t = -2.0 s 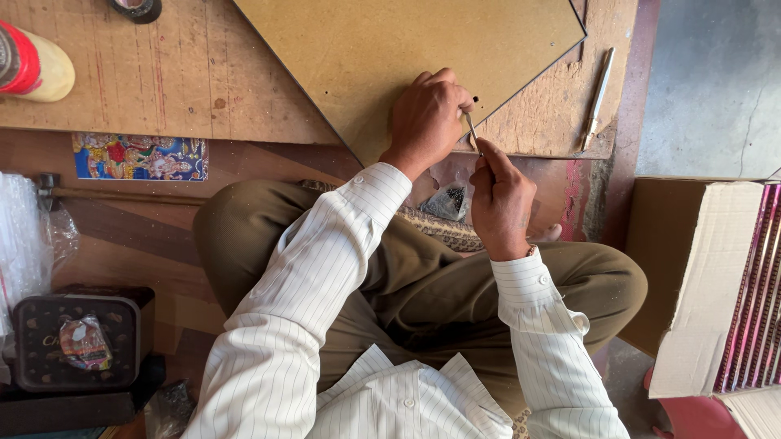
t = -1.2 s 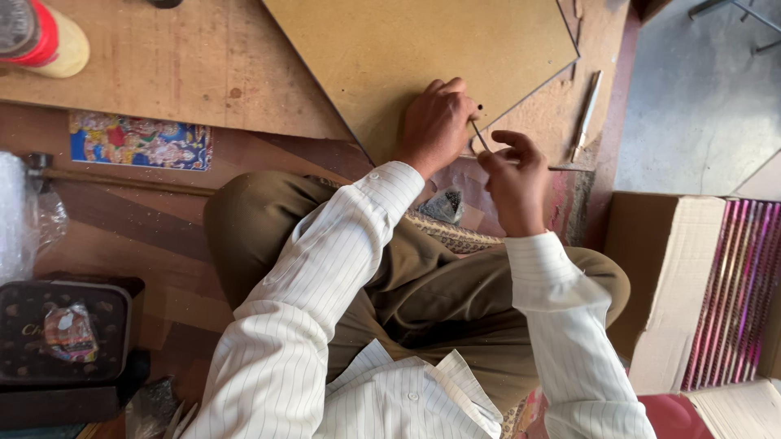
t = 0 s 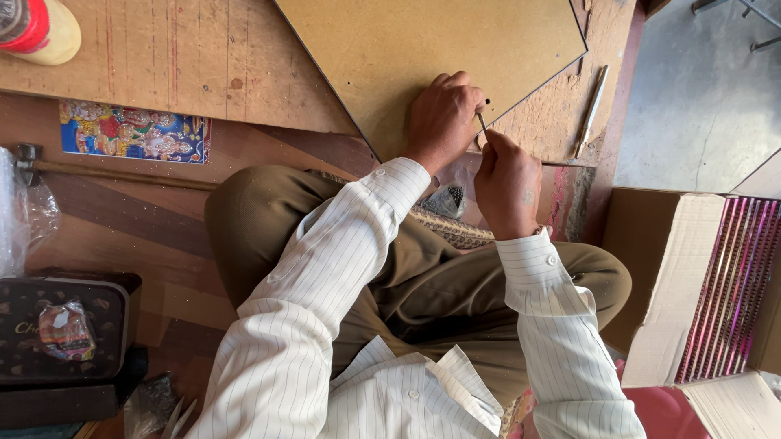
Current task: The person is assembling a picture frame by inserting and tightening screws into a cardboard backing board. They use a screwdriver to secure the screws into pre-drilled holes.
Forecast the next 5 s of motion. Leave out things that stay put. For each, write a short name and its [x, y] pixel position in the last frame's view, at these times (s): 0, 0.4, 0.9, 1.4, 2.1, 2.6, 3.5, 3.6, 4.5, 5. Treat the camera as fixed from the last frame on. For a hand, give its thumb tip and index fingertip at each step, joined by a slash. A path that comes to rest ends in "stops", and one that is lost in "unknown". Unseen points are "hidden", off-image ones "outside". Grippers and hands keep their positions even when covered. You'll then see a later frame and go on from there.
black-handled screwdriver: [492, 146] [509, 148] [511, 145] [518, 139] [509, 139] [516, 143] [521, 135] stops
left hand: [467, 106]/[475, 111] [473, 108]/[485, 107] [468, 113]/[487, 108] [469, 106]/[489, 99] [471, 109]/[479, 112] [477, 110]/[488, 114] [472, 113]/[491, 112] [472, 112]/[495, 107] [472, 111]/[495, 105] [476, 112]/[490, 113]
right hand: [490, 148]/[485, 136] [512, 137]/[498, 132] [501, 144]/[501, 130] [519, 121]/[506, 123] [510, 131]/[502, 129] [524, 127]/[508, 120] [518, 136]/[512, 128] [517, 136]/[513, 129] [519, 136]/[514, 135] [521, 123]/[512, 126]

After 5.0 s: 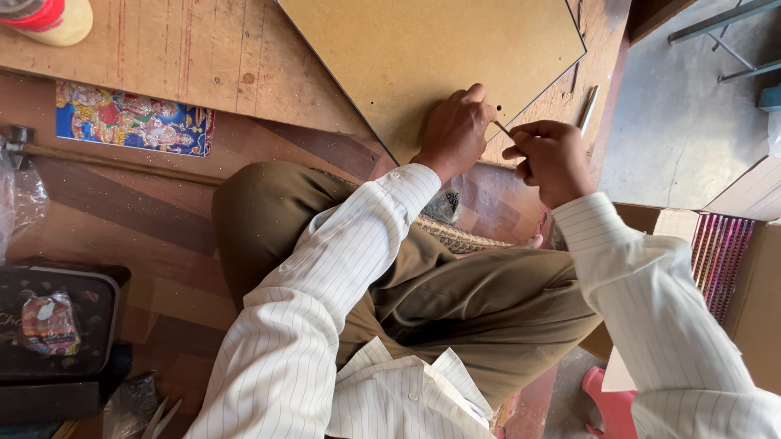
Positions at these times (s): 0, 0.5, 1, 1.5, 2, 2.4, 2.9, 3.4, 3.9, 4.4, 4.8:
left hand: [476, 122]/[489, 123] [475, 122]/[486, 122] [476, 122]/[493, 119] [479, 123]/[492, 121] [476, 119]/[489, 114] [477, 119]/[484, 122] [475, 121]/[488, 120] [476, 123]/[486, 122] [477, 122]/[486, 125] [480, 116]/[490, 118] [479, 120]/[477, 134]
right hand: [519, 134]/[510, 136] [520, 139]/[517, 141] [511, 144]/[508, 141] [515, 155]/[506, 133] [516, 158]/[513, 154] [521, 136]/[514, 131] [512, 149]/[511, 142] [512, 149]/[509, 141] [518, 158]/[518, 153] [526, 124]/[518, 132] [516, 145]/[509, 142]

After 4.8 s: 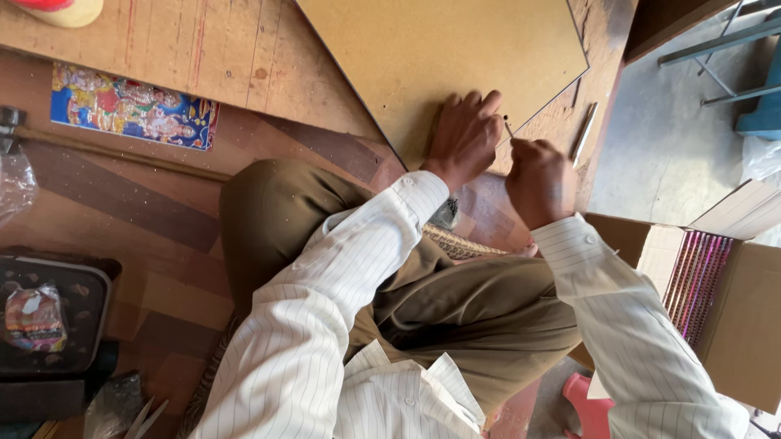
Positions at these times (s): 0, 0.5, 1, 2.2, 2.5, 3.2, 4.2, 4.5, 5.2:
black-handled screwdriver: [519, 149] [521, 155] [521, 156] [526, 151] [532, 154] [568, 122] [545, 121] stops
left hand: [484, 129]/[482, 143] [484, 123]/[495, 114] [482, 124]/[497, 113] [489, 124]/[497, 114] [490, 121]/[494, 115] [528, 133]/[515, 129] [505, 122]/[505, 118] [509, 123]/[509, 120] [513, 129]/[520, 122]
right hand: [518, 156]/[512, 152] [517, 158]/[515, 148] [515, 156]/[513, 147] [521, 147]/[518, 142] [534, 143]/[523, 142] [563, 119]/[583, 89] [539, 118]/[554, 93] [542, 119]/[553, 96] [535, 109]/[557, 118]

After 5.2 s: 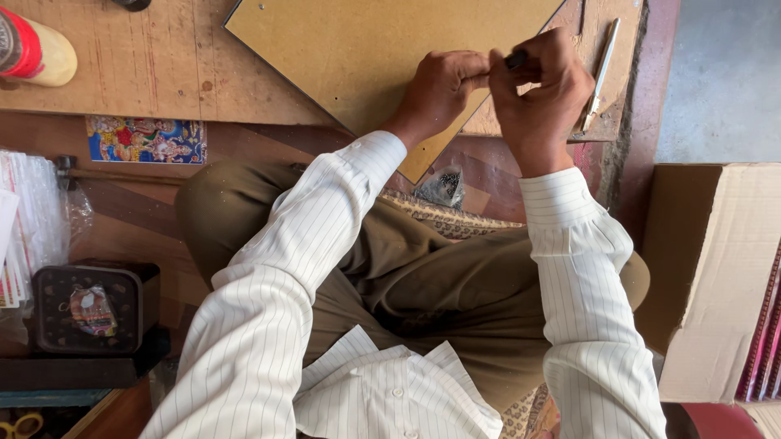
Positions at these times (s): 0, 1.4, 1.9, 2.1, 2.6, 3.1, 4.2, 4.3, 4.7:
picture frame with brown backing board: [390, 51] [390, 51] [408, 41] [401, 41] [388, 57] [382, 51] stops
black-handled screwdriver: [512, 65] [535, 72] [501, 98] [501, 99] [596, 90] [513, 109] [537, 77] stops
left hand: [493, 80]/[499, 70] [490, 57]/[501, 40] unknown
right hand: [493, 49]/[520, 53] [521, 61]/[556, 27] [476, 97]/[482, 96] [472, 101]/[483, 83] [592, 60]/[591, 75] [512, 114]/[510, 95] [533, 77]/[533, 73] stops

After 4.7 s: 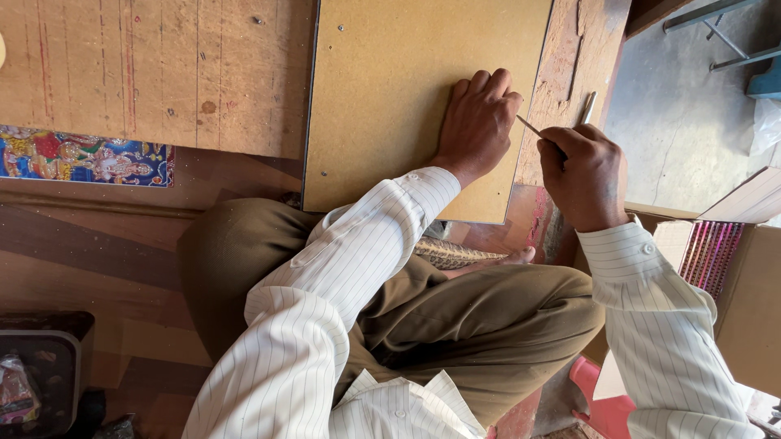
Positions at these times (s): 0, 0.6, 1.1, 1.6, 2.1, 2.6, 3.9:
black-handled screwdriver: [547, 140] [548, 137] [546, 137] [546, 138] [546, 130] [555, 132] [558, 127]
right hand: [542, 142]/[543, 136] [544, 138]/[542, 132] [541, 137]/[540, 137] [545, 129]/[540, 129] [545, 141]/[542, 137] [552, 121]/[546, 122] [550, 115]/[547, 116]

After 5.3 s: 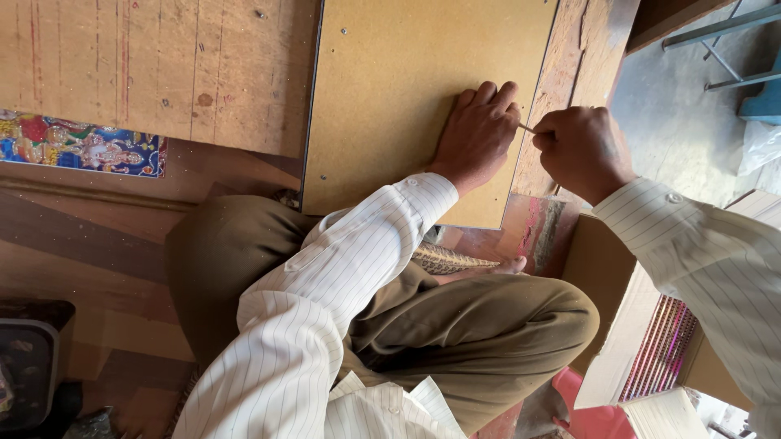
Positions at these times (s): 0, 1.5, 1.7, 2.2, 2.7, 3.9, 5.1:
picture frame with brown backing board: [423, 102] [423, 102] [423, 102] [423, 102] [423, 102] [423, 102] [425, 72]
black-handled screwdriver: [545, 137] [542, 145] [540, 141] [545, 132] [552, 136] [548, 132] [478, 189]
left hand: [496, 129]/[502, 128] [496, 126]/[507, 117] [493, 127]/[504, 123] [494, 129]/[504, 125] [494, 129]/[503, 126] [496, 130]/[506, 123] [408, 163]/[459, 134]
right hand: [542, 137]/[538, 139] [538, 142]/[533, 137] [539, 150]/[532, 141] [540, 125]/[531, 129] [540, 125]/[529, 130] [537, 130]/[547, 135] [462, 182]/[463, 171]

